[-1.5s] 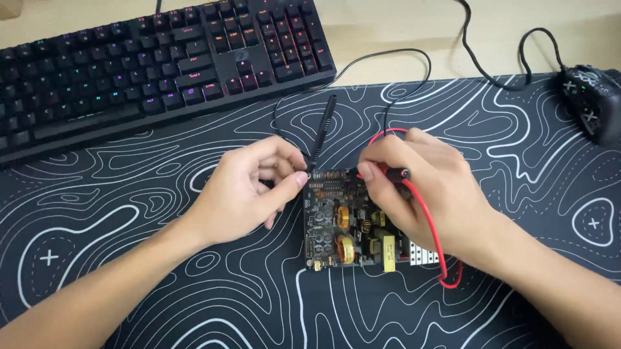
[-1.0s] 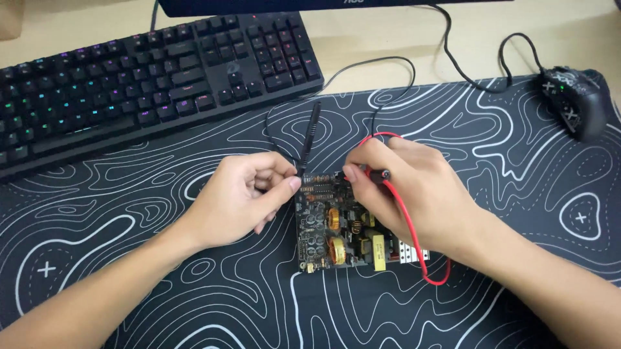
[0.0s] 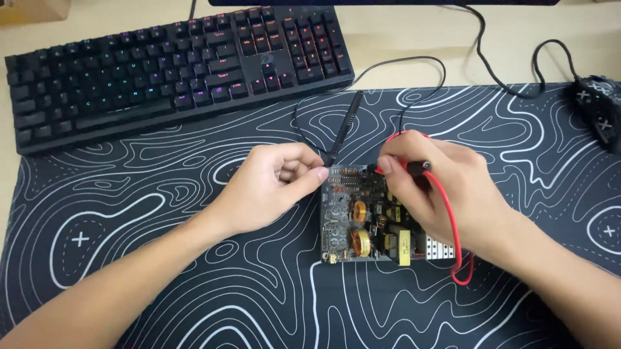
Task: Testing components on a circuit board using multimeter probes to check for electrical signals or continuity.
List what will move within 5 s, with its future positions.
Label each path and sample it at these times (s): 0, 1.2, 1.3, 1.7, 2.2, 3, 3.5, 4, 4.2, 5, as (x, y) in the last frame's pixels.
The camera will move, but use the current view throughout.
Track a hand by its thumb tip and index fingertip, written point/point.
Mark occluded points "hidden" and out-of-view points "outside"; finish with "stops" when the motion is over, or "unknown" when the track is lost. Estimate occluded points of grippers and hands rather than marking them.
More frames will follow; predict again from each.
black multimeter probe with thin black lead: (345, 126) (345, 126) (345, 126) (345, 126) (345, 126) (345, 126) (358, 140) (369, 151) (372, 154) (347, 105)
left hand: (326, 174)/(324, 182) (324, 183)/(321, 192) (324, 183)/(321, 192) (323, 182)/(320, 194) (324, 182)/(322, 189) (335, 153)/(326, 166) (390, 136)/(363, 121) (404, 133)/(370, 139) (388, 145)/(376, 142) (347, 113)/(336, 118)

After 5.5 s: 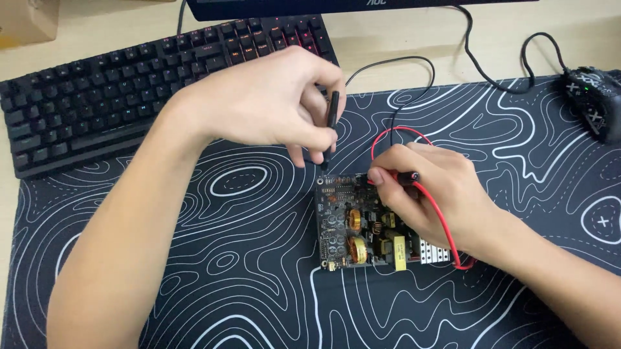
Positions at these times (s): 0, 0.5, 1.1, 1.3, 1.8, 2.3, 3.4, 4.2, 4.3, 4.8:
black multimeter probe with thin black lead: (331, 126) (304, 143) (323, 137) (321, 138) (318, 138) stops
left hand: (329, 143)/(326, 132) (307, 162)/(301, 161) (330, 170)/(326, 148) (333, 167)/(319, 162) (335, 165)/(323, 179) (330, 180)/(334, 173) (345, 157)/(333, 165) (335, 151)/(332, 165) stops

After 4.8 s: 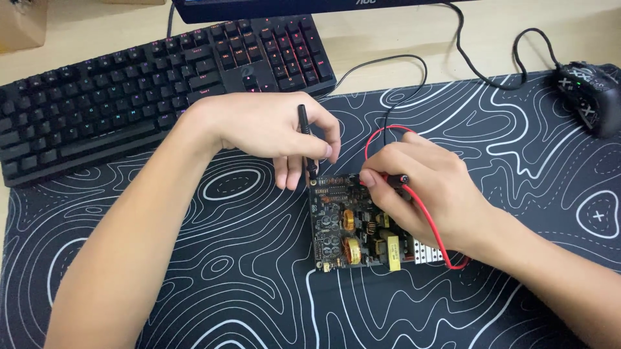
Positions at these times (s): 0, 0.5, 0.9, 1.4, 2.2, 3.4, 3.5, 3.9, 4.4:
right hand: (368, 173)/(372, 181) (368, 172)/(373, 180) (370, 172)/(374, 180) (368, 174)/(369, 179) (366, 174)/(365, 175) (369, 164)/(364, 169) stops

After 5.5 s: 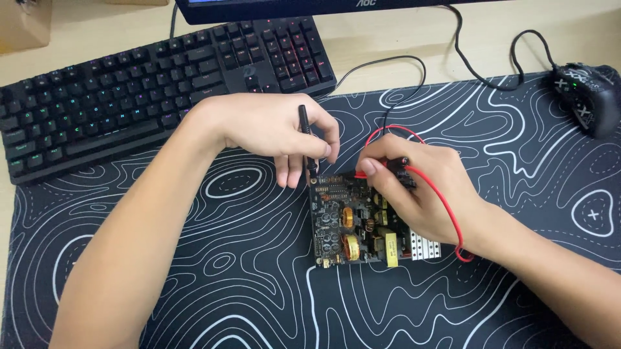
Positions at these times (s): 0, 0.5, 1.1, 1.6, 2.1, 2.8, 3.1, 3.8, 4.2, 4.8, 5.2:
red multimeter probe with red lead: (380, 168) (381, 168) (382, 168) (355, 185) (320, 207) (329, 216) (328, 220) (392, 222) (385, 195) (381, 194) (379, 195)
black multimeter probe with thin black lead: (308, 139) (308, 139) (301, 136) (300, 150) (300, 150) (300, 150) (300, 150) (300, 150) (300, 150) (300, 150) (300, 143)
left hand: (323, 149)/(327, 167) (324, 149)/(327, 166) (333, 159)/(321, 153) (376, 190)/(372, 193) (310, 225)/(310, 221) (320, 238)/(317, 238) (320, 243)/(318, 239) (397, 236)/(398, 228) (326, 202)/(293, 202) (315, 188)/(299, 204) (322, 176)/(305, 194)
right hand: (368, 162)/(364, 170) (369, 163)/(364, 169) (370, 165)/(364, 169) (389, 192)/(376, 184) (573, 115)/(613, 73) (574, 114)/(591, 74) (575, 115)/(589, 73) (378, 214)/(370, 203) (362, 203)/(357, 203) (358, 198)/(358, 190) (359, 199)/(356, 195)

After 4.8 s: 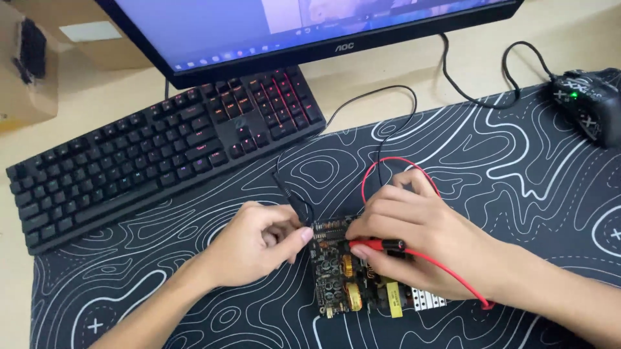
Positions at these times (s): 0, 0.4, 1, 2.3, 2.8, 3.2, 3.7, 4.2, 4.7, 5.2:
red multimeter probe with red lead: (374, 244) (372, 245) (374, 244) (374, 246) (374, 248) (376, 247) (344, 304) (326, 287) stops
black multimeter probe with thin black lead: (291, 199) (290, 195) (284, 202) (291, 196) (285, 201) (275, 216) stops
left hand: (311, 234)/(298, 252) (316, 222)/(302, 241) (310, 222)/(306, 240) (314, 222)/(297, 243) (313, 223)/(300, 242) (301, 233)/(276, 243) (353, 318)/(347, 311) (336, 282)/(323, 279) stops
right hand: (351, 251)/(350, 241) (352, 251)/(350, 245) (356, 250)/(352, 244) (354, 251)/(350, 245) (355, 252)/(359, 246) (359, 249)/(359, 244) (353, 296)/(334, 270) (556, 108)/(575, 67) (563, 106)/(580, 80) (563, 107)/(577, 79)

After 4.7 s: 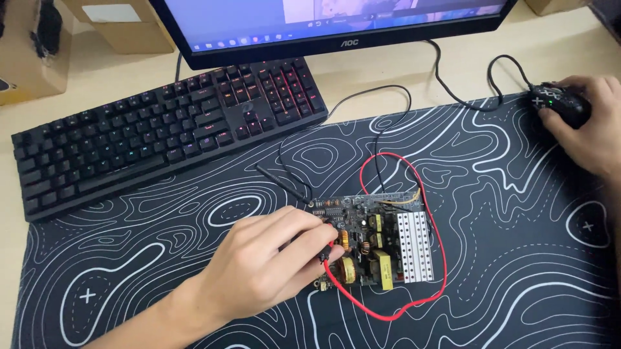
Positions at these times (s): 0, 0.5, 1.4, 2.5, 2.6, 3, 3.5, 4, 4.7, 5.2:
red multimeter probe with red lead: (328, 247) (328, 246) (322, 243) (337, 257) (341, 258) (374, 296) (382, 281) (382, 258) (422, 172) (399, 254)
left hand: (337, 244)/(326, 239) (335, 243)/(325, 238) (331, 240)/(323, 235) (340, 258)/(336, 250) (343, 268)/(341, 263) (372, 305)/(381, 297) (351, 279)/(317, 261) (358, 258)/(348, 243) (307, 230)/(295, 251) (370, 283)/(356, 239)
right hand: (546, 111)/(561, 87) (546, 111)/(558, 86) (545, 110)/(557, 87) (500, 124)/(511, 99) (439, 195)/(435, 172) (372, 289)/(359, 265) (363, 275)/(360, 267) (377, 262)/(372, 253) (434, 168)/(415, 165) (414, 270)/(409, 253)

